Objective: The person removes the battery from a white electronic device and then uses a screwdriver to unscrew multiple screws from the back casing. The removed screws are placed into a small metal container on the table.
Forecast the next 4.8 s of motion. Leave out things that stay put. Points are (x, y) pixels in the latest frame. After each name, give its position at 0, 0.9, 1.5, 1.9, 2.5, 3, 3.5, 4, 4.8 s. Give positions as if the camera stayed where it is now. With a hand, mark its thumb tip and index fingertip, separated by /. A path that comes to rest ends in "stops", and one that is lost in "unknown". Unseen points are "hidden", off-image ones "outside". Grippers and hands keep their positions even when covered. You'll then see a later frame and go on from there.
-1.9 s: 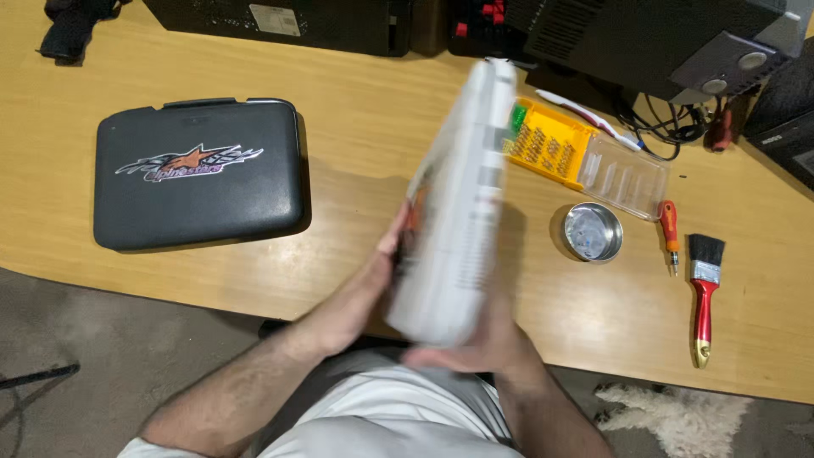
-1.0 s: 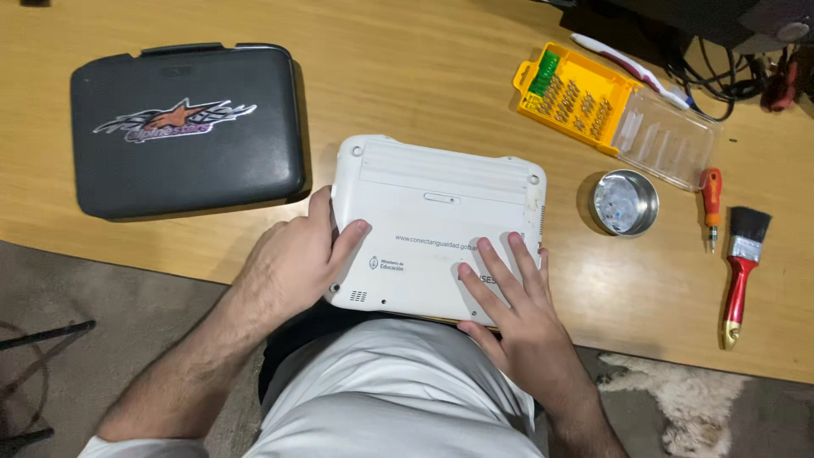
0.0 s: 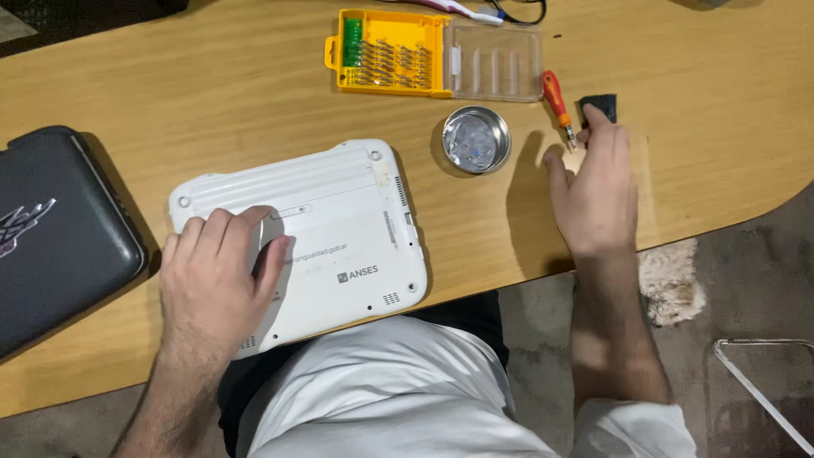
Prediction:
red and orange screwdriver: (557, 104) (548, 217) (348, 154) (339, 165) (329, 170) (325, 171) (331, 170) (353, 219) (349, 242)
left hand: (282, 237)/(263, 214) (288, 248)/(272, 224) (272, 214)/(276, 166) (274, 215)/(273, 166) (281, 215)/(277, 162) (288, 213)/(277, 158) (287, 212)/(275, 154) (290, 214)/(277, 157) (289, 214)/(280, 165)
right hand: (554, 150)/(588, 107) (523, 237)/(531, 232) (318, 184)/(322, 161) (305, 196)/(312, 170) (295, 197)/(305, 176) (294, 197)/(300, 182) (299, 195)/(307, 184) (306, 222)/(327, 213) (310, 230)/(334, 234)

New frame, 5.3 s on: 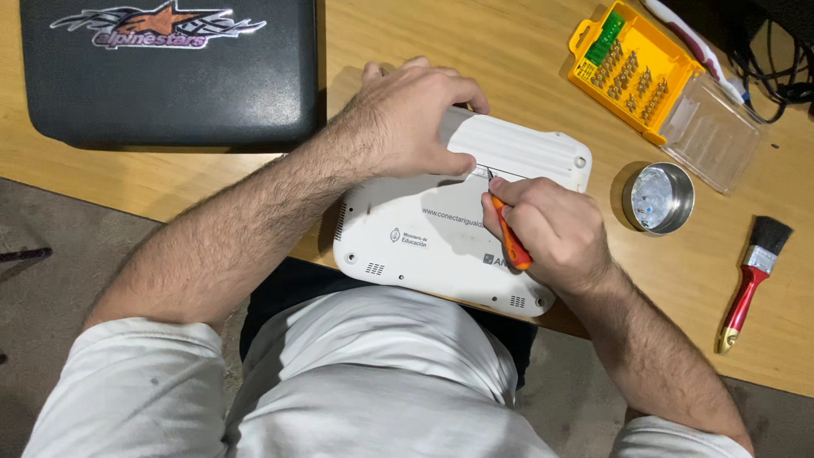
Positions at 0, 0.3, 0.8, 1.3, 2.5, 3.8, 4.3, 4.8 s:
white netbook: (459, 210) (459, 210) (459, 210) (459, 210) (459, 210) (459, 210) (456, 211) (437, 226)
white battery pack with black label: (477, 139) (481, 132) (496, 130) (445, 14) outside outside outside outside
red and orange screwdriver: (507, 229) (509, 228) (516, 237) (516, 242) (517, 235) (518, 240) (581, 166) (616, 150)
left hand: (466, 167)/(480, 118) (472, 163)/(483, 121) (463, 120)/(465, 116) (422, 43)/(405, 16) (422, 3)/outside outside (448, 93)/(443, 106) (435, 123)/(437, 122)
right hand: (489, 194)/(520, 225) (496, 190)/(525, 226) (489, 202)/(523, 226) (484, 210)/(519, 230) (486, 204)/(521, 225) (482, 215)/(513, 227) (525, 163)/(593, 143) (598, 132)/(624, 132)

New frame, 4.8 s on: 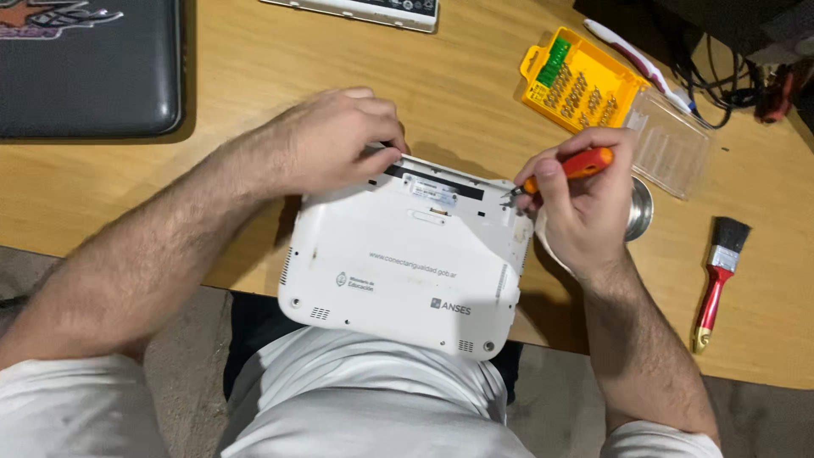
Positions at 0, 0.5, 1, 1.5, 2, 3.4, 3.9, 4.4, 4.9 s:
red and orange screwdriver: (566, 170) (556, 190) (555, 189) (552, 194) (546, 191) (547, 190) (550, 193) (547, 183) (533, 175)
left hand: (396, 153)/(400, 151) (458, 183)/(469, 183) (464, 181)/(470, 180) (462, 181)/(471, 178) (462, 181)/(473, 179) (535, 218)/(618, 131) (565, 233)/(590, 138) (532, 205)/(595, 124) (478, 200)/(559, 144)
right hand: (548, 154)/(571, 153) (529, 182)/(556, 177) (528, 185)/(555, 176) (520, 192)/(547, 181) (544, 182)/(568, 153) (559, 189)/(568, 170) (544, 193)/(551, 178) (557, 185)/(577, 161) (521, 183)/(529, 171)

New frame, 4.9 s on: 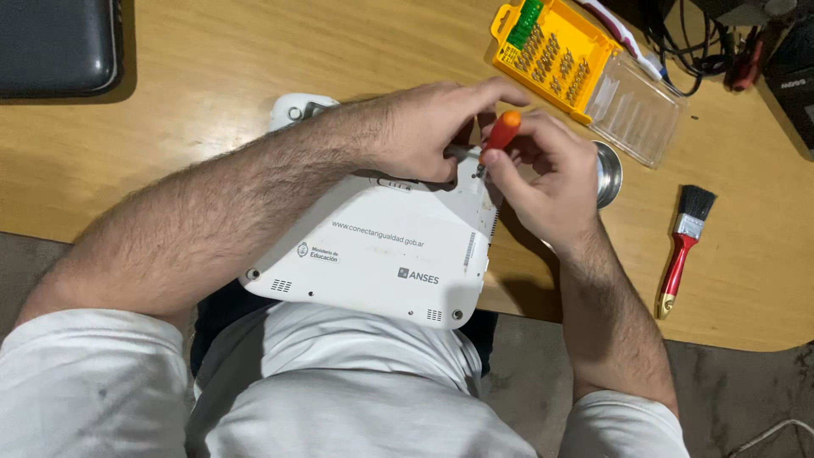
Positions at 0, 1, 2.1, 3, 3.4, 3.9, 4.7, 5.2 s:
red and orange screwdriver: (499, 137) (503, 141) (524, 151) (512, 145) (509, 148) (526, 138) (512, 147) (520, 148)
left hand: (445, 165)/(526, 105) (455, 158)/(493, 139) (499, 163)/(543, 108) (501, 166)/(553, 93) (500, 178)/(539, 93) (450, 174)/(484, 140) (461, 178)/(477, 147) (508, 171)/(534, 111)
right hand: (487, 146)/(495, 134) (492, 149)/(497, 143) (534, 145)/(536, 135) (529, 147)/(517, 104) (478, 165)/(513, 127) (520, 135)/(515, 113) (500, 146)/(499, 138) (514, 151)/(543, 127)

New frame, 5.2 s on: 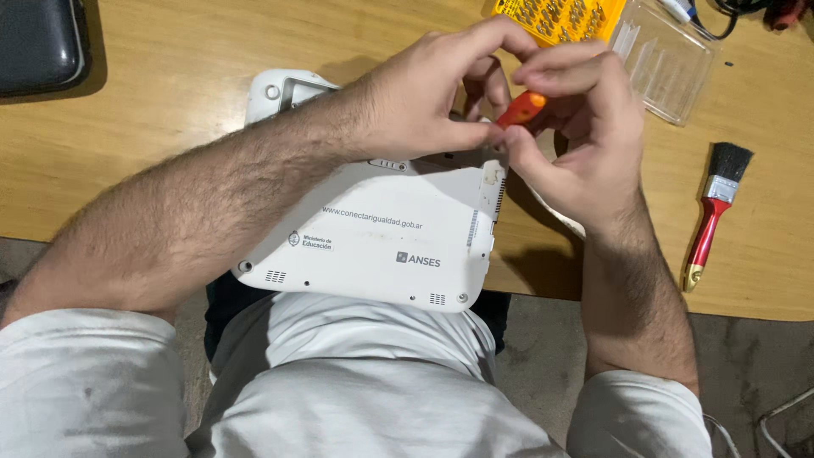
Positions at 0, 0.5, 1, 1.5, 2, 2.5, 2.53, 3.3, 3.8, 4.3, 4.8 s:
red and orange screwdriver: (518, 112) (514, 119) (514, 111) (512, 117) (511, 108) (510, 105) (512, 104) (536, 99) (652, 71) (598, 92) (618, 74)
small round metal container: (621, 137) (621, 137) (621, 137) (621, 137) (621, 137) (621, 137) (621, 137) (621, 137) (630, 139) (586, 154) (565, 154)
left hand: (506, 140)/(532, 67) (516, 145)/(533, 70) (501, 135)/(552, 55) (515, 145)/(532, 58) (459, 147)/(509, 84) (457, 144)/(463, 134) (457, 144)/(463, 133) (473, 152)/(476, 137) (492, 179)/(489, 165) (530, 174)/(523, 163) (532, 116)/(531, 110)
right hand: (511, 116)/(542, 86) (505, 117)/(514, 95) (527, 104)/(539, 90) (494, 115)/(502, 92) (484, 110)/(485, 85) (485, 103)/(489, 79) (486, 102)/(489, 79) (517, 91)/(515, 75) (635, 67)/(652, 105) (582, 105)/(587, 118) (590, 78)/(613, 106)

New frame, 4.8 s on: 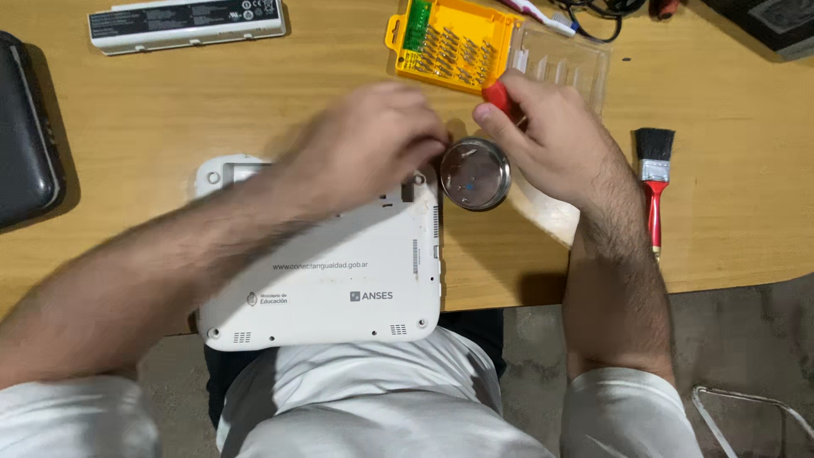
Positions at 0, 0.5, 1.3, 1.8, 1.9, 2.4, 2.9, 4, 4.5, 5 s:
red and orange screwdriver: (501, 98) (422, 135) (363, 160) (357, 163) (353, 161) (346, 156) (338, 161) (344, 154) (347, 165) (345, 157)
left hand: (441, 148)/(440, 143) (312, 169)/(318, 161) (316, 165)/(313, 160) (317, 166)/(311, 162) (313, 161)/(309, 165) (318, 163)/(308, 161) (319, 162)/(307, 159) (362, 176)/(345, 106) (367, 183)/(354, 112) (354, 173)/(357, 102)
right hand: (478, 107)/(508, 125) (405, 134)/(401, 109) (346, 165)/(353, 142) (342, 171)/(337, 132) (346, 176)/(366, 134) (339, 161)/(360, 144) (353, 143)/(332, 138) (355, 147)/(350, 127) (343, 164)/(342, 142) (360, 144)/(344, 126)

